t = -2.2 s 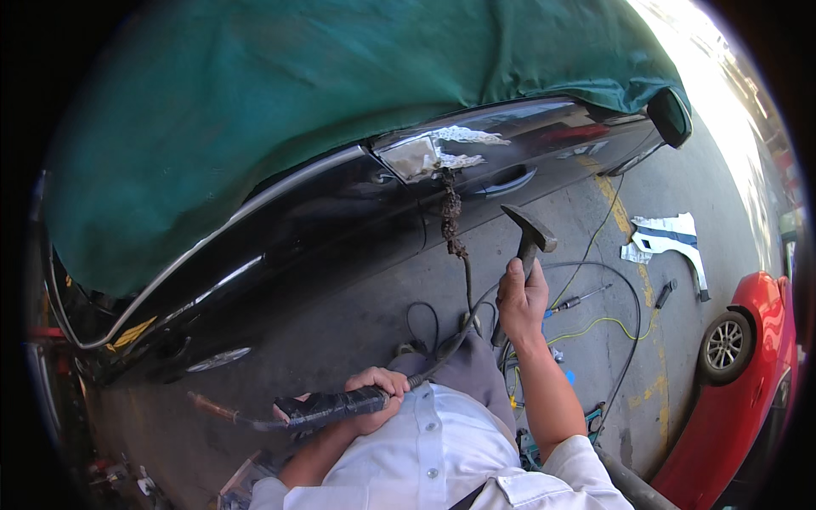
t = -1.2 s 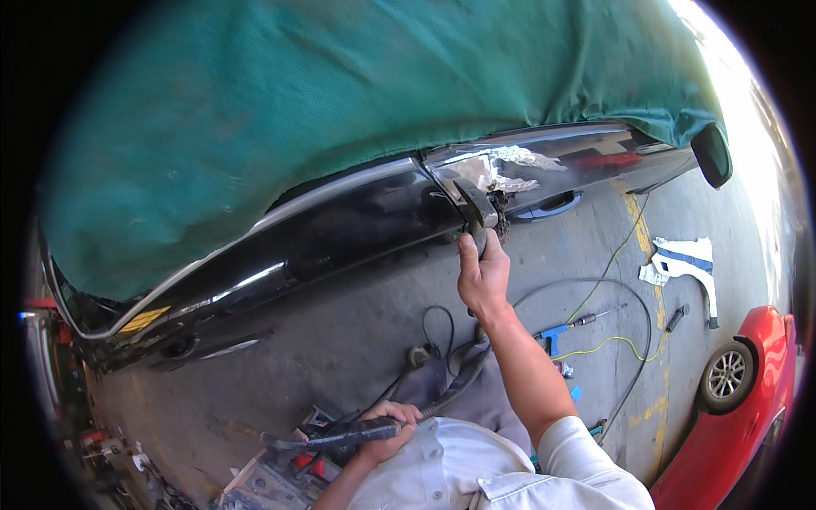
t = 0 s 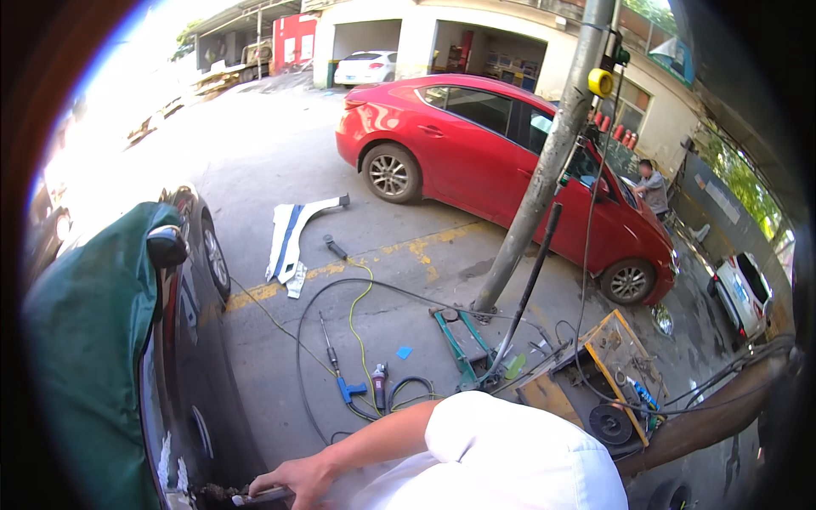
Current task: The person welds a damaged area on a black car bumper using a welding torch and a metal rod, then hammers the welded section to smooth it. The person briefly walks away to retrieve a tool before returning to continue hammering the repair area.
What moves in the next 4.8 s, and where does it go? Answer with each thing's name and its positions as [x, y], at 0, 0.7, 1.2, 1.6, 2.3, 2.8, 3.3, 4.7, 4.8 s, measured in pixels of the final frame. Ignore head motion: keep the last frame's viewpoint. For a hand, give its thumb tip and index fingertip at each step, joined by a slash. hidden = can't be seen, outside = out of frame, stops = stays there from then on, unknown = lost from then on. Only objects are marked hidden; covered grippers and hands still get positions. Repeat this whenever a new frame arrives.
metal body hammer: [265, 495] hidden hidden hidden [386, 380] outside [536, 439] hidden hidden
welding torch with black taped handle: outside [312, 397] [312, 401] [320, 378] [392, 403] outside [537, 464] [597, 352] [600, 355]
left hand: [333, 507]/[321, 504] [312, 426]/[310, 412] [315, 424]/[315, 418] [303, 436]/[304, 429] [311, 448]/[314, 447] [372, 485]/[375, 484] [464, 497]/[467, 481] [590, 360]/[592, 351] [590, 361]/[593, 354]
right hand: outside/[251, 495] [327, 436]/[321, 418] [320, 434]/[314, 415] [314, 408]/[319, 398] [361, 420]/[374, 410] outside [509, 462]/[520, 460] outside outside

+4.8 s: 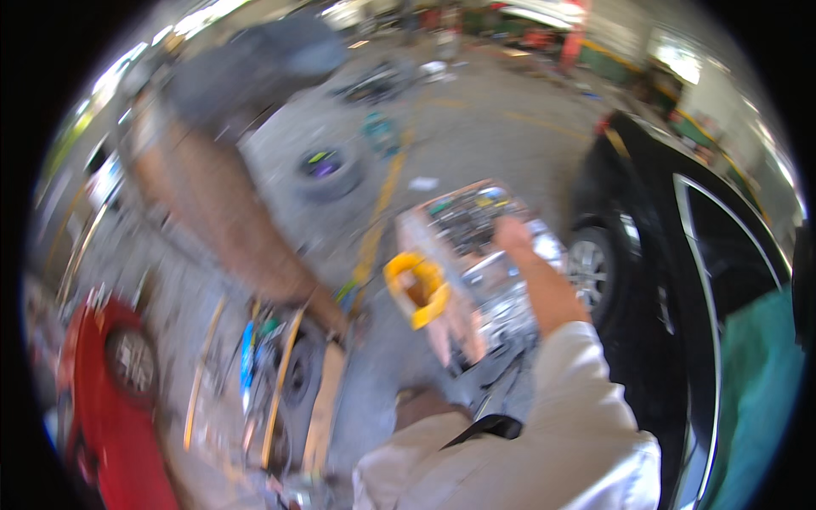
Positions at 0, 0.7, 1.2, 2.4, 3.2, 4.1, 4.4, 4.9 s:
welding torch with black taped handle: [273, 500] [265, 437] [258, 491] outside [278, 487] [258, 493] [264, 496] [272, 491]
large metal snips: hidden hidden hidden [212, 437] [249, 420] [226, 413] [224, 420] [242, 418]
left hand: [290, 507]/[278, 505] [278, 440]/[269, 437] [264, 484]/[257, 490] [282, 505]/[275, 509] [299, 486]/[294, 490] [284, 498]/[275, 498] [291, 500]/[282, 502] [300, 497]/[291, 499]
right hand: [499, 237]/[499, 232] [482, 246]/[484, 239] [431, 229]/[431, 218] [236, 445]/[219, 412] [255, 428]/[279, 422] [252, 409]/[219, 383] [249, 420]/[223, 392] [269, 420]/[250, 386]

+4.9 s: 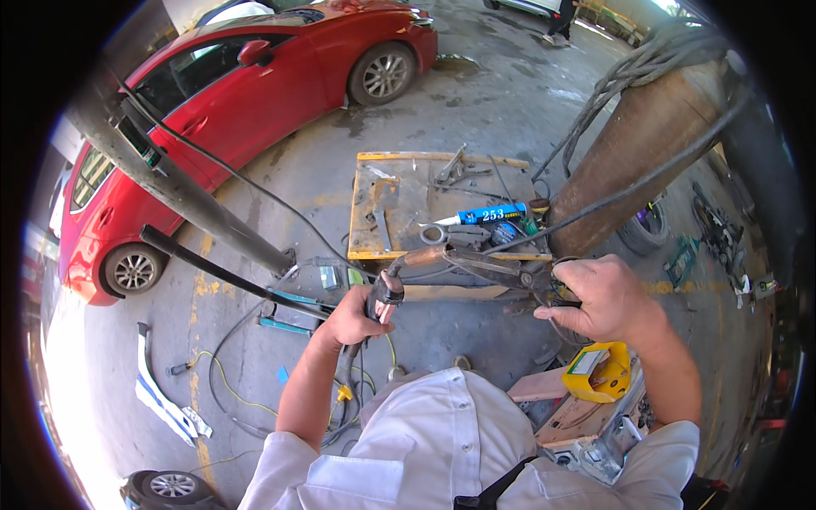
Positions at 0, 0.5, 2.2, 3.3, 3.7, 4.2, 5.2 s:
metal body hammer: hidden hidden hidden hidden [486, 276] [353, 352] outside
welding torch with black taped handle: [384, 293] [389, 288] [360, 312] [328, 327] [329, 357] [333, 405] outside
large metal snips: [525, 278] [528, 298] hidden [671, 336] hidden hidden hidden
left hand: [390, 329]/[383, 319] [398, 321]/[389, 314] [384, 326]/[373, 318] [352, 335]/[337, 324] [324, 358]/[322, 357] [357, 396]/[345, 401] outside
right hand: [542, 318]/[572, 287] [518, 324]/[514, 330] [649, 421]/[654, 429] [654, 345]/[670, 335] [472, 293]/[481, 256] [384, 379]/[334, 344] outside

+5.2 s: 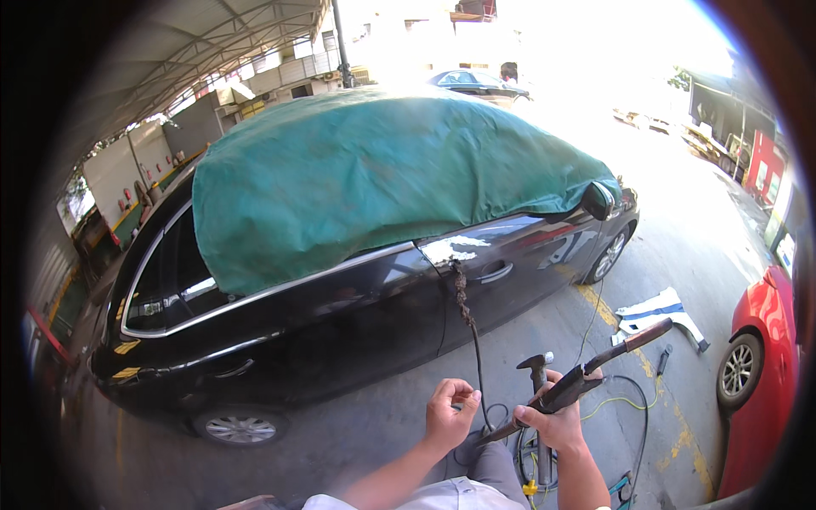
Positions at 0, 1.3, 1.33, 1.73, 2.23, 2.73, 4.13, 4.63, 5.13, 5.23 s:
metal body hammer: [538, 376] [432, 286] [434, 287] [431, 282] [424, 266] [430, 263] stops
welding torch with black taped handle: [567, 389] [580, 253] [573, 257] [542, 253] [517, 281] [509, 279] [493, 266] stops
left hand: [478, 393]/[471, 385] [439, 282]/[439, 288] [441, 283]/[440, 289] [450, 282]/[439, 292] [431, 261]/[429, 267] [437, 259]/[433, 263] stops
right hand: [515, 413]/[539, 378] [588, 267]/[583, 258] [584, 271]/[580, 263] [542, 266]/[538, 267] [522, 289]/[519, 278] [512, 285]/[512, 276] [490, 263]/[507, 280] stops

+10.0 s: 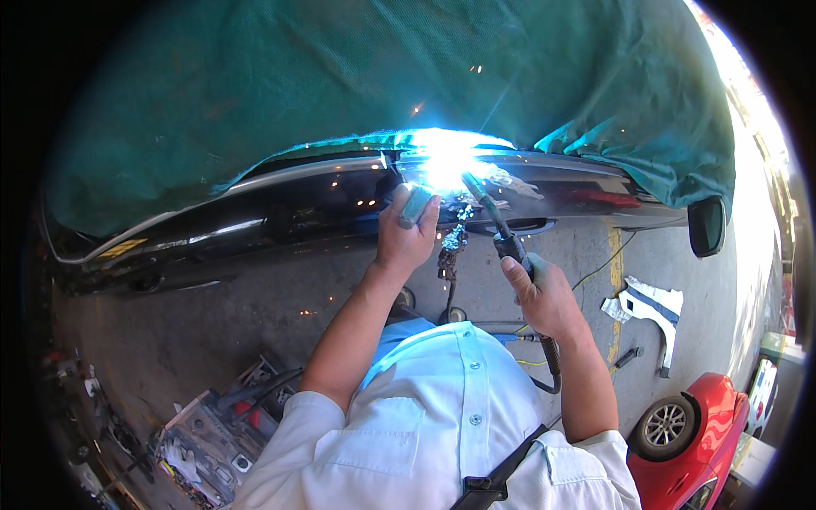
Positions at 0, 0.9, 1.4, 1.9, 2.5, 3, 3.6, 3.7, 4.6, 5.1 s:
metal body hammer: [414, 205] [413, 202] [400, 204] [401, 204] [400, 208] [402, 203] [398, 207] [399, 208] [400, 202] [392, 206]
welding torch with black taped handle: [511, 251] [520, 260] [511, 256] [499, 253] [498, 251] [504, 253] [498, 251] [500, 252] [503, 258] [495, 255]
left hand: [439, 198]/[428, 193] [433, 198]/[421, 197] [420, 198]/[407, 202] [421, 200]/[406, 203] [423, 199]/[408, 203] [423, 199]/[408, 202] [425, 199]/[410, 201] [425, 200]/[411, 201] [420, 198]/[408, 202] [410, 202]/[397, 206]

